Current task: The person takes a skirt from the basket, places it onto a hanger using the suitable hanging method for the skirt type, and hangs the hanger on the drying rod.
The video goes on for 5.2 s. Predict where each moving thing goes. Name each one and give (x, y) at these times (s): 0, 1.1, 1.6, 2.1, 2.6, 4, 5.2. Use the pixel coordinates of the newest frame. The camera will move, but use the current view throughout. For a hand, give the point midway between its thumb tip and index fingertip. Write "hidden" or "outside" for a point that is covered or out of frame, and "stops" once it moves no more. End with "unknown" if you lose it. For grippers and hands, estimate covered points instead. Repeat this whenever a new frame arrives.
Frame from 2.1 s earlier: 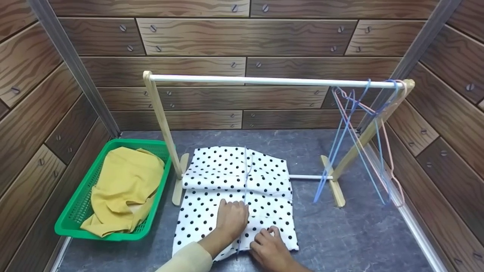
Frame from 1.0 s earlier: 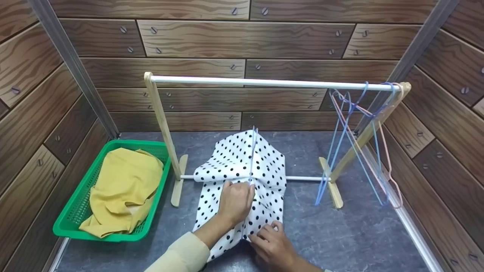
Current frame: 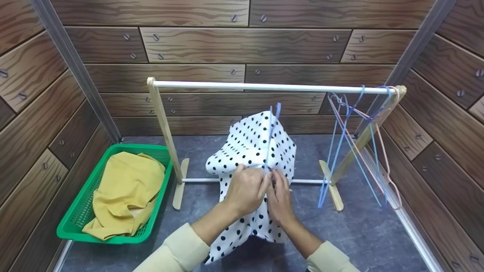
white polka-dot skirt: (253, 178) (258, 192) (254, 206) (252, 207) (250, 205) (260, 198) (268, 196)
blue plastic hanger: (269, 151) (267, 143) (265, 143) (259, 139) (261, 142) (269, 141) (286, 127)
left hand: (271, 182) (245, 173) (239, 170) (230, 164) (231, 166) (230, 177) (227, 147)
right hand: (277, 177) (273, 164) (283, 171) (303, 168) (303, 165) (303, 157) (320, 141)

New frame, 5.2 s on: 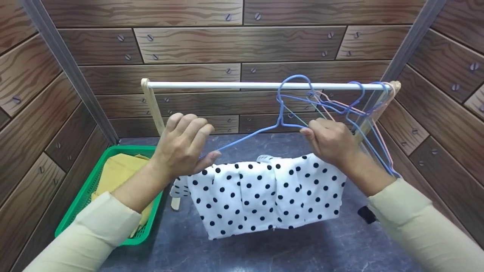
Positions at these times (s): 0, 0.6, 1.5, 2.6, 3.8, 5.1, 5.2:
white polka-dot skirt: (265, 195) (268, 198) (274, 198) (293, 185) (294, 179) (303, 180) (304, 178)
blue plastic hanger: (281, 125) (284, 133) (280, 135) (298, 120) (323, 126) (331, 136) (331, 136)
left hand: (222, 146) (228, 170) (257, 204) (294, 192) (183, 179) (163, 214) (166, 218)
right hand: (315, 139) (316, 143) (292, 127) (302, 139) (328, 128) (335, 133) (335, 133)

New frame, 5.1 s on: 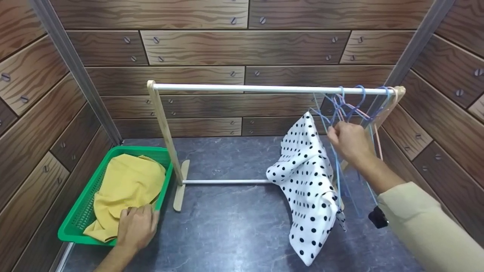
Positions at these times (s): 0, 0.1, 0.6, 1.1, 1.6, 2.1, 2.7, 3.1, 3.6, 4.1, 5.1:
white polka-dot skirt: (306, 183) (307, 181) (298, 166) (302, 173) (301, 161) (294, 164) (299, 172) stops
blue plastic hanger: (334, 140) (334, 140) (329, 137) (328, 140) (329, 129) (323, 132) (327, 138) (327, 138) (327, 138) (327, 138) (336, 143)
left hand: (165, 215) (168, 219) (165, 228) (166, 227) (167, 224) (167, 225) (167, 226) (166, 228) (160, 220) (142, 228) (132, 226)
right hand: (338, 136) (339, 136) (335, 137) (334, 164) (336, 151) (334, 157) (334, 161) (333, 165) (336, 166) (337, 165) (350, 114)

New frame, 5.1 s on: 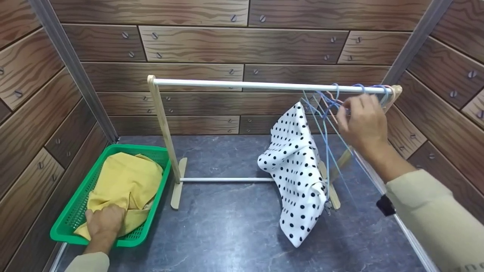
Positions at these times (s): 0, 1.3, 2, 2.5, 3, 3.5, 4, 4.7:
yellow skirt: (123, 193) (123, 193) (123, 194) (128, 193) (135, 195) (141, 192) (145, 195) (185, 185)
left hand: (129, 223) (127, 226) (127, 221) (129, 204) (130, 184) (140, 173) (161, 166) (200, 146)
right hand: (349, 112) (349, 94) (347, 97) stops

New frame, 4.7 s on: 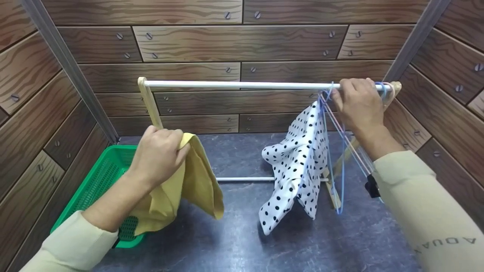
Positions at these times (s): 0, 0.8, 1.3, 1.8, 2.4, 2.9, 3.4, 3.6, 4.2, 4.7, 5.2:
yellow skirt: (175, 187) (225, 181) (217, 189) (211, 195) (221, 211) (222, 220) (222, 220) (222, 220) (222, 220) (221, 221) (226, 223)
left hand: (191, 149) (221, 128) (217, 141) (215, 147) (221, 179) (222, 189) (214, 183) (209, 183) (202, 183) (203, 188) (209, 210)

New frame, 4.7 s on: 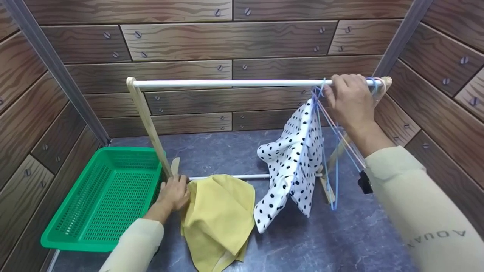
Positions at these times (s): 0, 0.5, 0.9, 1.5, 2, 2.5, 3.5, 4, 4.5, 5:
yellow skirt: (217, 219) (221, 221) (224, 222) (226, 223) (229, 224) (228, 223) (228, 224) (226, 221) (228, 221) (230, 225)
left hand: (197, 187) (205, 209) (206, 213) (211, 211) (214, 207) (205, 199) (208, 193) (208, 179) (220, 178) (232, 187)
right hand: (333, 90) (333, 89) (335, 85) (316, 96) (294, 122) (294, 132) (281, 146) (275, 150) (267, 155) (249, 171)

